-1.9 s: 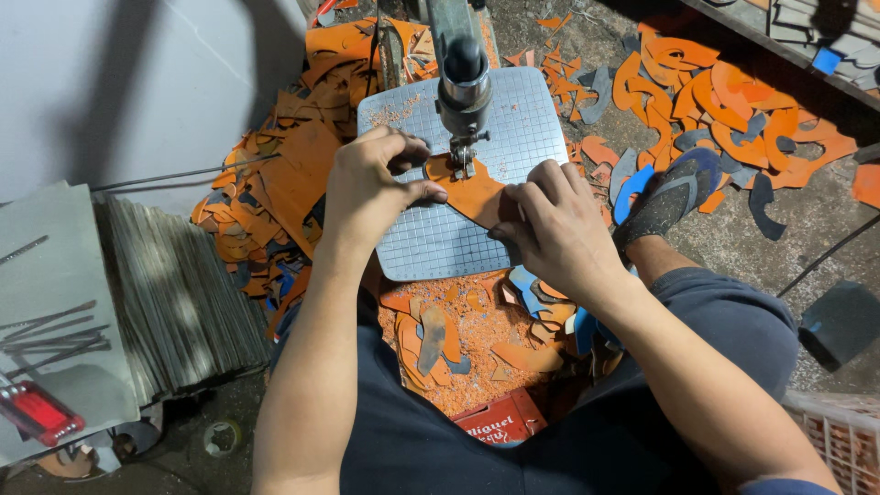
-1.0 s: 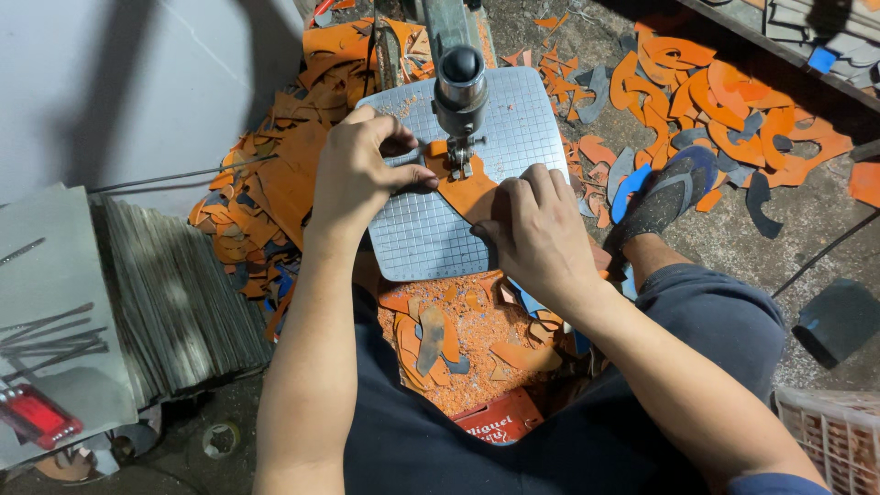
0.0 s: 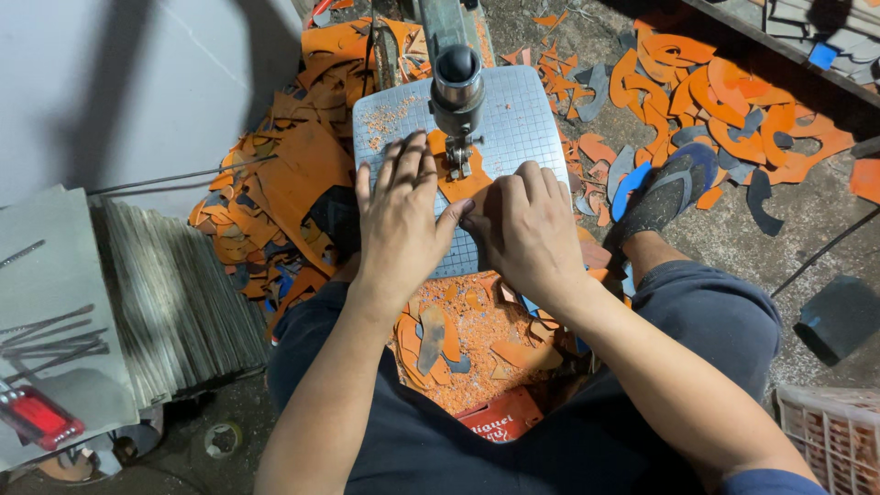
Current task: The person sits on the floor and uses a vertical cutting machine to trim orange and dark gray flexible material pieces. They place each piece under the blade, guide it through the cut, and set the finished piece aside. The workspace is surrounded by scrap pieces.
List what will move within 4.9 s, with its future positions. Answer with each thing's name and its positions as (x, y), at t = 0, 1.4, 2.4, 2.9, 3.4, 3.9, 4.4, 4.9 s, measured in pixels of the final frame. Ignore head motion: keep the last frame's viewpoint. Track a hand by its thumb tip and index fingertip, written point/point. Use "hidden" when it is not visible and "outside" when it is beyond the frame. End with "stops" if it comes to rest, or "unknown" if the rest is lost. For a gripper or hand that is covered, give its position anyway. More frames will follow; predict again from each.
left hand: (467, 203)/(425, 151) (476, 213)/(429, 158) (473, 202)/(429, 153) (464, 200)/(435, 139) (460, 196)/(442, 142) (458, 189)/(433, 134) (501, 244)/(440, 169) (486, 247)/(438, 159)
right hand: (470, 220)/(501, 194) (496, 234)/(511, 185) (487, 225)/(516, 210) (476, 225)/(508, 218) (477, 221)/(500, 214) (465, 224)/(497, 214) (504, 197)/(484, 152) (503, 194)/(487, 149)

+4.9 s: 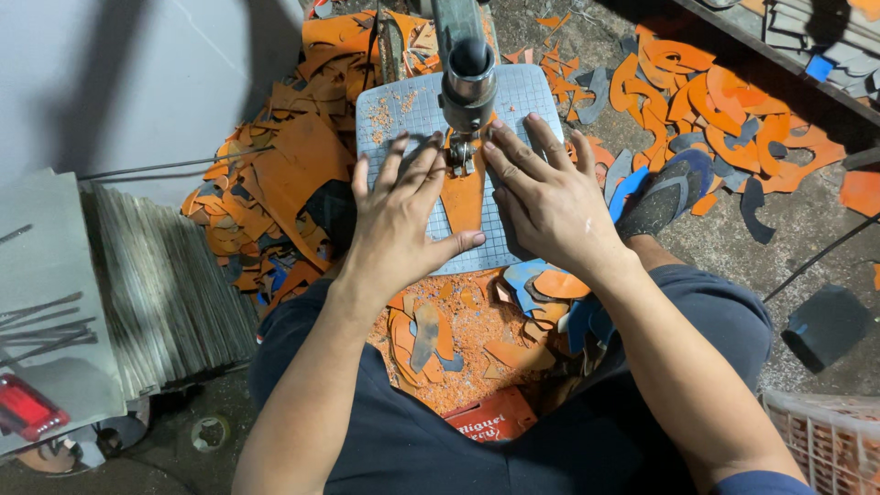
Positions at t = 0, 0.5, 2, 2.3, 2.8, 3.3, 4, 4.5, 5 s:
curved orange piece with notched end: (463, 182) (460, 172) (455, 162) (453, 159) (452, 154) (456, 150) (457, 144) (506, 162) (524, 213)
left hand: (483, 244)/(438, 154) (470, 244)/(418, 145) (429, 207)/(381, 143) (424, 201)/(374, 138) (418, 188)/(363, 125) (416, 174)/(358, 105) (414, 147)/(355, 96) (411, 155)/(388, 135) (466, 276)/(469, 240)
right hand: (502, 192)/(488, 146) (502, 191)/(489, 146) (504, 190)/(491, 146) (504, 191)/(490, 147) (501, 196)/(492, 149) (500, 194)/(493, 150) (500, 195)/(493, 148) (503, 214)/(517, 194) (529, 222)/(535, 190)

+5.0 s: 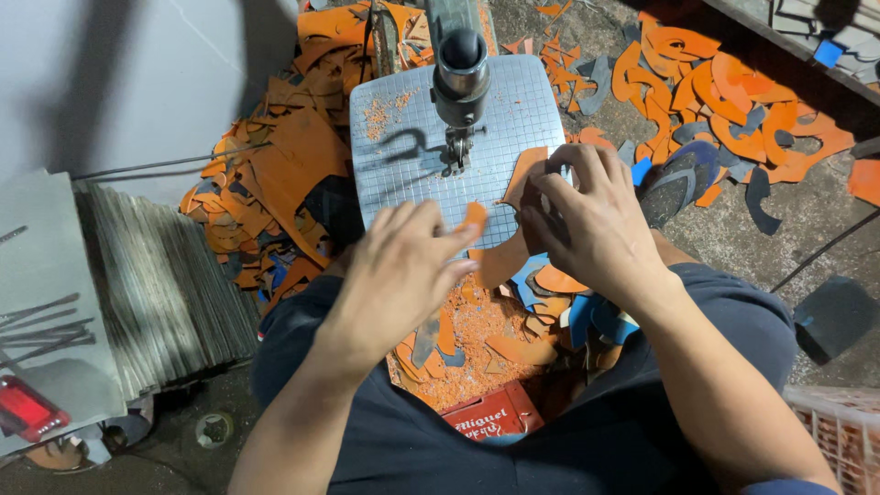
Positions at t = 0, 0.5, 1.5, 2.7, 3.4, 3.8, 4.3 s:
curved orange piece with gray back: (425, 340) (425, 340) (424, 339) (429, 334) (493, 222) (475, 215) (481, 227)
left hand: (466, 271)/(469, 235) (350, 192)/(315, 167) (452, 218)/(408, 225) (419, 174)/(402, 174) (453, 242)/(447, 230) (444, 240)/(430, 193) (453, 215)/(451, 202)
right hand: (529, 215)/(536, 183) (493, 256)/(536, 168) (430, 326)/(438, 316) (430, 336)/(410, 328) (483, 285)/(477, 217) (519, 243)/(514, 196) (525, 228)/(521, 207)

